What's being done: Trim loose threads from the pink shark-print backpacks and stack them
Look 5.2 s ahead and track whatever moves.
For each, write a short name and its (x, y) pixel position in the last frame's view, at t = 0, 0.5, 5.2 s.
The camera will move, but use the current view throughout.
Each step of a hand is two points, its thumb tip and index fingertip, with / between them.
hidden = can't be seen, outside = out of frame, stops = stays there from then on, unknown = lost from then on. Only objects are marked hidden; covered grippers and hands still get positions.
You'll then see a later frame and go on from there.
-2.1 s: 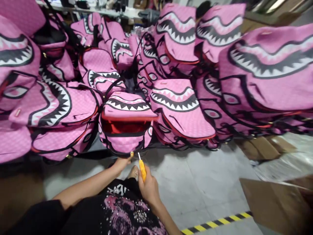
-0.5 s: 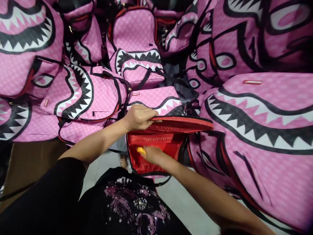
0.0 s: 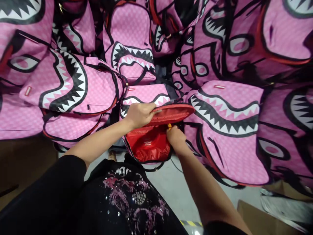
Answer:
yellow air blow gun: hidden (153, 143) (167, 183)
pink shark-print backpack: (148, 124) (146, 123) (290, 160)
pink shark-print backpack: (73, 84) (73, 84) (143, 144)

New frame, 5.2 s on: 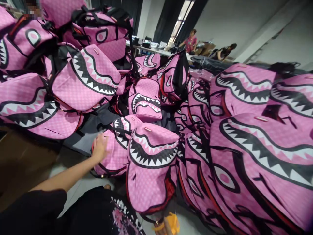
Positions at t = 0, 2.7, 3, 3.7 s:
yellow air blow gun: (168, 225) (160, 172) (156, 165) (149, 151)
pink shark-print backpack: (152, 163) hidden (138, 160) (144, 155)
right hand: (192, 211)/(192, 214) (184, 187)/(182, 183) unknown

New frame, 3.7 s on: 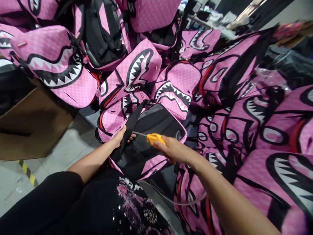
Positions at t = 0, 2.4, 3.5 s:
yellow air blow gun: (156, 140) (156, 147) (156, 173)
pink shark-print backpack: (149, 140) (158, 116) (170, 125)
right hand: (186, 134)/(187, 135) (169, 179)/(177, 172) (180, 193)/(182, 189)

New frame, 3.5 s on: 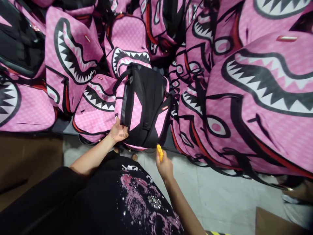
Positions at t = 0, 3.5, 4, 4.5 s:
yellow air blow gun: (160, 153) hidden (145, 153) (162, 121)
pink shark-print backpack: (143, 108) (149, 119) (139, 110) (136, 109)
left hand: (143, 117)/(152, 122) (178, 133)/(187, 135) (167, 102)/(169, 104) (162, 95)/(158, 103)

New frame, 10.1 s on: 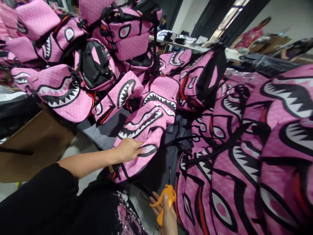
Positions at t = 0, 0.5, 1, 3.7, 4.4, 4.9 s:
yellow air blow gun: (166, 201) (161, 186) (163, 151) (137, 181) (137, 186) (137, 189)
pink shark-print backpack: (139, 140) (144, 150) (144, 155) (144, 143) (148, 142) (148, 142)
left hand: (169, 151)/(167, 149) (148, 142)/(148, 143) (151, 157)/(151, 147) (145, 146)/(145, 149) (147, 144)/(154, 152) (147, 140)/(157, 151)
right hand: (191, 194)/(188, 192) (186, 191)/(183, 191) (186, 150)/(188, 156) (162, 200)/(168, 202) (164, 196)/(166, 196) (159, 202)/(163, 205)

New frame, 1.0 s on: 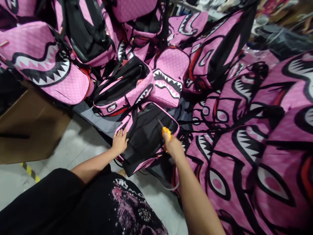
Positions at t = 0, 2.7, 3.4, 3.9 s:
yellow air blow gun: (166, 134) (141, 162) (141, 166) (141, 169)
pink shark-print backpack: (147, 138) (147, 127) (151, 126) (151, 126)
left hand: (154, 141)/(153, 131) (148, 130)/(147, 133) (149, 128)/(157, 136) (150, 124)/(160, 134)
right hand: (191, 133)/(192, 139) (165, 177)/(171, 177) (167, 173)/(169, 173) (163, 178)/(166, 180)

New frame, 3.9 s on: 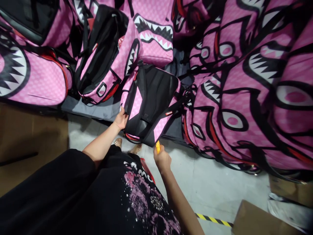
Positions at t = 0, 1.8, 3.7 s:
yellow air blow gun: (158, 148) (154, 143) (172, 110)
pink shark-print backpack: (151, 104) (144, 107) (153, 100)
left hand: (149, 103)/(163, 109) (157, 145)/(156, 147) (188, 81)/(177, 89)
right hand: (181, 147)/(184, 147) (177, 149)/(179, 144) (197, 114)/(200, 116)

